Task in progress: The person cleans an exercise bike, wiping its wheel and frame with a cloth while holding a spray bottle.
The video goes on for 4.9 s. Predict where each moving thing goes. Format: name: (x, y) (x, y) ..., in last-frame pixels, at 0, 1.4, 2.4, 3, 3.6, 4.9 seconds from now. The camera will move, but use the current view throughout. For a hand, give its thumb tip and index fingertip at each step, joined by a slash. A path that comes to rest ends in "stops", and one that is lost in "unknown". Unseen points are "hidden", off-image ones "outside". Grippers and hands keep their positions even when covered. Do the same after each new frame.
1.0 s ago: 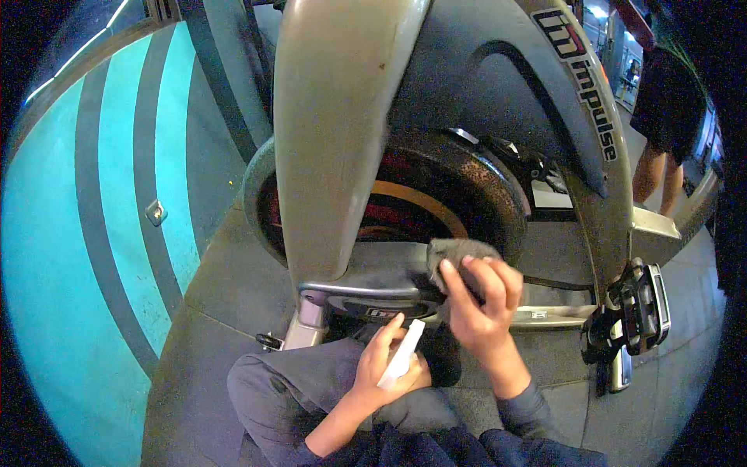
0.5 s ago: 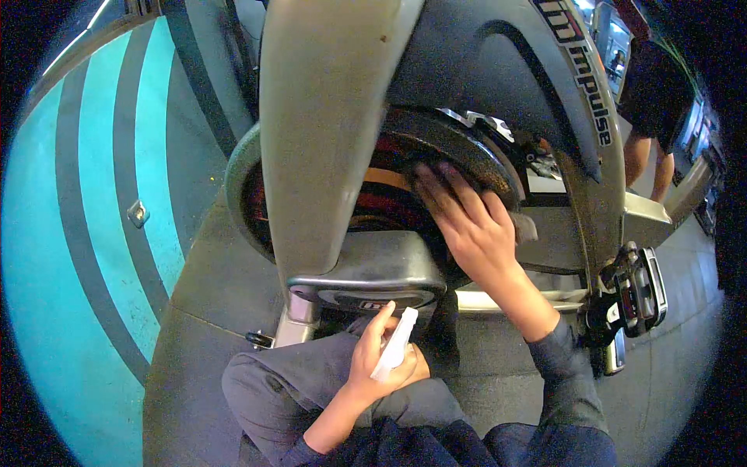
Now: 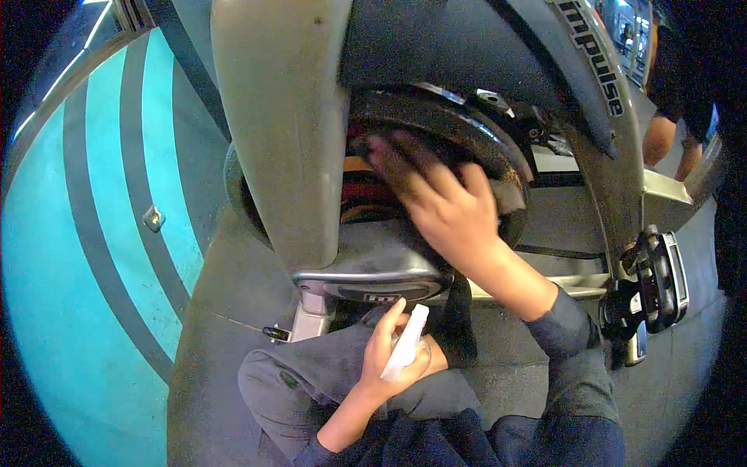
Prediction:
gray cleaning cloth: (449, 173) (483, 206) (470, 195) (482, 210) (431, 176) (478, 203)
spray bottle with white nozzle: (406, 344) (398, 355) (394, 349) (392, 355) (396, 353) (398, 366)
left hand: (421, 345)/(395, 300) (418, 353)/(391, 313) (413, 351)/(386, 305) (413, 353)/(387, 311) (416, 351)/(388, 309) (416, 361)/(390, 324)
right hand: (411, 196)/(386, 164) (456, 219)/(437, 194) (437, 215)/(412, 184) (453, 228)/(432, 199) (403, 206)/(374, 175) (445, 225)/(425, 198)

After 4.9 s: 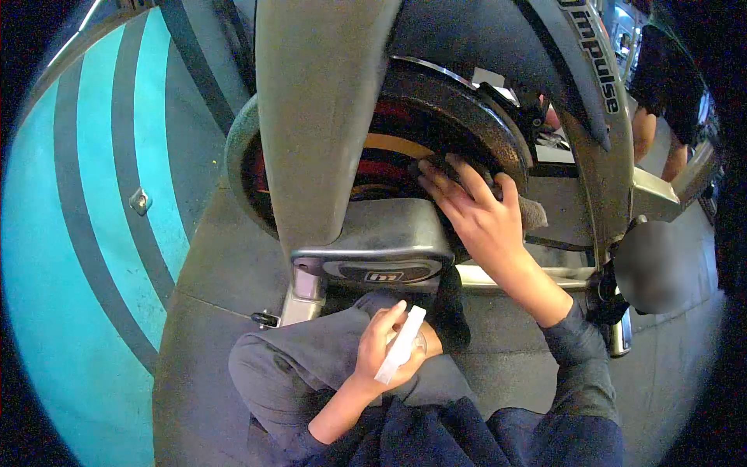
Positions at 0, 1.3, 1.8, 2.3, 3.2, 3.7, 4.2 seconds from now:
gray cleaning cloth: (481, 187) (452, 170) (461, 176) (475, 190) (470, 179) (462, 181) (475, 172)
spray bottle with white nozzle: (402, 346) (392, 345) (388, 343) (388, 342) (392, 346) (385, 343) (386, 344)
left hand: (419, 341)/(395, 302) (412, 341)/(386, 304) (404, 339)/(379, 299) (407, 339)/(382, 298) (406, 341)/(383, 302) (408, 340)/(379, 300) (402, 341)/(377, 300)
right hand: (449, 207)/(430, 179) (421, 189)/(399, 159) (430, 193)/(406, 165) (452, 208)/(432, 179) (440, 195)/(418, 165) (438, 197)/(414, 171) (445, 188)/(420, 163)

